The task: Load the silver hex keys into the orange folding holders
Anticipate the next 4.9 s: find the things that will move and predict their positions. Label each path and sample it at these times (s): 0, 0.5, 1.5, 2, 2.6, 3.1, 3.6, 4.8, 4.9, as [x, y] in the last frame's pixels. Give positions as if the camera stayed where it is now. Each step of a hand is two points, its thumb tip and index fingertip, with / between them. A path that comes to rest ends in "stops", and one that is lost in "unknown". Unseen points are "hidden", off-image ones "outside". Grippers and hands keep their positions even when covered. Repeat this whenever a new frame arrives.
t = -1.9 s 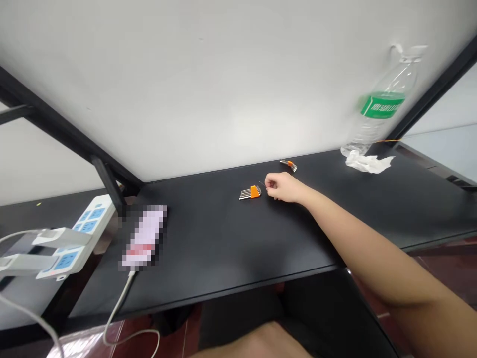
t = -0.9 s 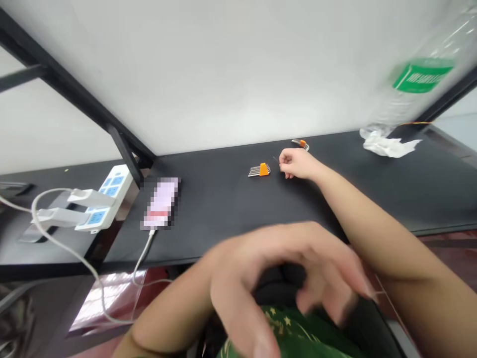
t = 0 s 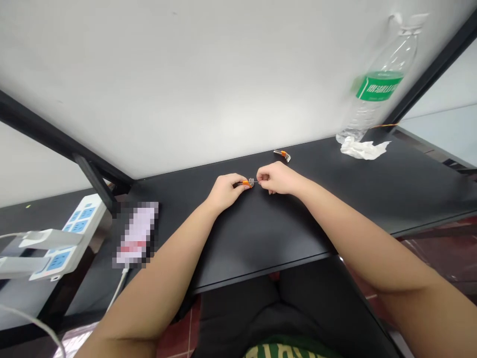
orange hex key holder: [246, 184] [247, 186] [251, 188] [236, 177] [234, 179] [233, 176] [234, 177] [231, 174] [231, 174]
orange hex key holder: [283, 154] [283, 154] [283, 154] [284, 154] [255, 175] [260, 174] [258, 177] [245, 186] [243, 185]
left hand: [250, 186]/[250, 185] [249, 188]/[250, 188] [251, 189]/[253, 191] [235, 182]/[238, 177] [233, 181]/[236, 180] [235, 182]/[238, 173] [235, 182]/[233, 169] [241, 188]/[243, 187] [241, 188]/[243, 187]
right hand: [265, 186]/[263, 186] [260, 190]/[264, 187] [252, 181]/[252, 179] [281, 157]/[282, 152] [258, 178]/[256, 180] [264, 177]/[262, 180] [262, 179]/[258, 180] [262, 184]/[260, 179] [261, 187]/[258, 181]

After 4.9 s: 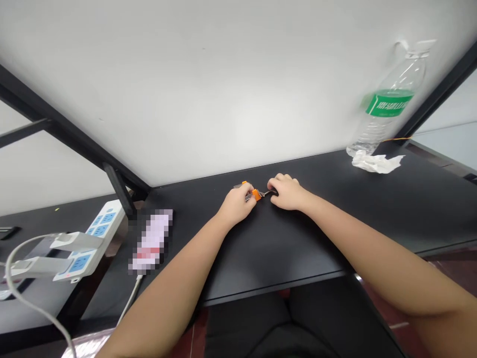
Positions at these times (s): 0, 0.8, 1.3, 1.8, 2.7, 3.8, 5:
large silver hex key: [268, 193] [270, 192] [264, 198] [265, 200] [266, 198] [275, 186] [275, 186]
right hand: [272, 197]/[270, 191] [277, 194]/[275, 192] [267, 200]/[264, 198] [265, 201]/[268, 207] [268, 202]/[266, 201] [269, 198]/[269, 194] [270, 204]/[268, 202]

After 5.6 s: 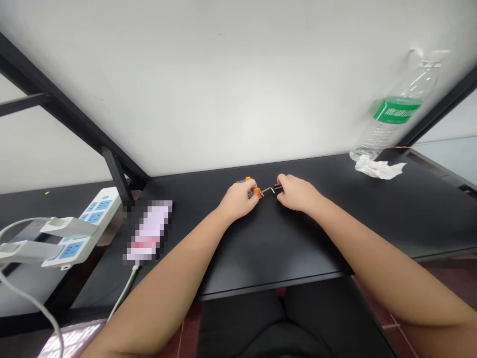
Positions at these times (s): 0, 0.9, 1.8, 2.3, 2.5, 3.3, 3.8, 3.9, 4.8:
silver hex key: [269, 189] [285, 191] [281, 187] hidden hidden hidden hidden hidden hidden
thin silver hex key: hidden hidden hidden hidden hidden hidden [266, 192] [264, 193] [276, 188]
right hand: [283, 194]/[280, 188] [290, 188]/[283, 185] [293, 189]/[286, 187] [271, 198]/[266, 193] [271, 197]/[267, 193] [286, 191]/[275, 187] [269, 198]/[263, 195] [268, 197]/[264, 194] [283, 192]/[274, 185]

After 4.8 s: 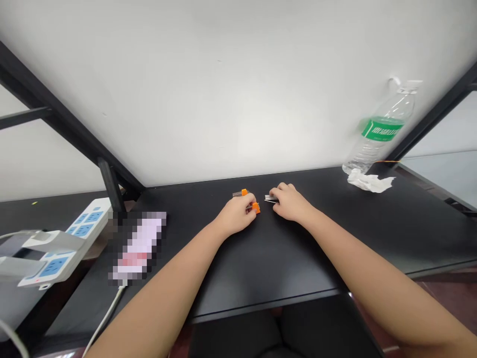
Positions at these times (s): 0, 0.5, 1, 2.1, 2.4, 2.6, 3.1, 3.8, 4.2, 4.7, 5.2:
left hand: [252, 212]/[251, 211] [252, 212]/[252, 211] [253, 212]/[253, 211] [254, 211]/[253, 211] [256, 210]/[254, 210] [255, 210]/[253, 211] [256, 210]/[254, 210] [255, 210]/[254, 210] [256, 211]/[257, 210] [256, 211]/[256, 211] [255, 210]/[262, 204]
right hand: [278, 204]/[270, 197] [278, 205]/[271, 199] [280, 205]/[278, 208] [275, 200]/[275, 202] [269, 205]/[267, 207] [263, 211]/[258, 208] [264, 209]/[261, 204] [266, 207]/[262, 205] [264, 208]/[267, 208] [264, 203]/[262, 202] [267, 207]/[265, 202]

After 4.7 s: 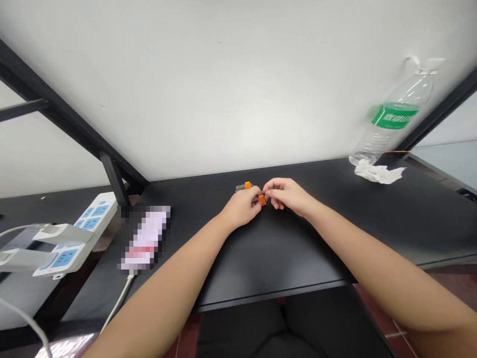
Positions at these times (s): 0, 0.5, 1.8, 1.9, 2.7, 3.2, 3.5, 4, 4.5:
left hand: [261, 203]/[260, 203] [259, 203]/[266, 196] [258, 203]/[264, 199] [258, 203]/[264, 199] [261, 204]/[267, 194] [262, 207]/[269, 198] [258, 208]/[265, 199] [258, 208]/[266, 198] [259, 207]/[266, 195]
right hand: [269, 195]/[266, 194] [272, 199]/[270, 194] [282, 195]/[282, 200] [284, 195]/[281, 197] [270, 202]/[270, 204] [274, 206]/[274, 207] [281, 203]/[284, 204] [278, 202]/[272, 196] [276, 201]/[272, 203]

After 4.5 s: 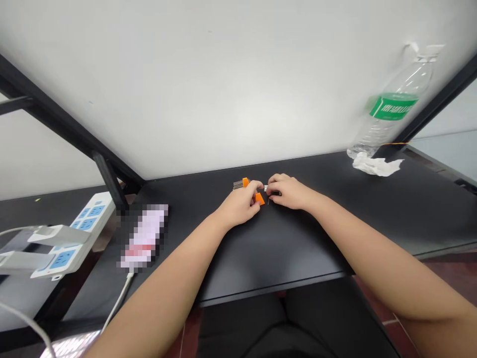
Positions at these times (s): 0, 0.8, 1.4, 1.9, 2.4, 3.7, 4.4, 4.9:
large silver hex key: hidden hidden [274, 186] [277, 181] [269, 191] [266, 201] stops
silver hex key: hidden hidden hidden hidden hidden [279, 187] [278, 188] [271, 194]
left hand: [257, 204]/[263, 191] [257, 204]/[264, 191] [254, 198]/[255, 201] [252, 195]/[251, 199] [255, 193]/[256, 196] [257, 197]/[259, 200] stops
right hand: [274, 197]/[270, 199] [278, 193]/[271, 190] [285, 184]/[282, 187] [289, 184]/[284, 184] [278, 191]/[275, 193] [290, 189]/[288, 191] [293, 192]/[289, 190] [284, 195]/[279, 195]

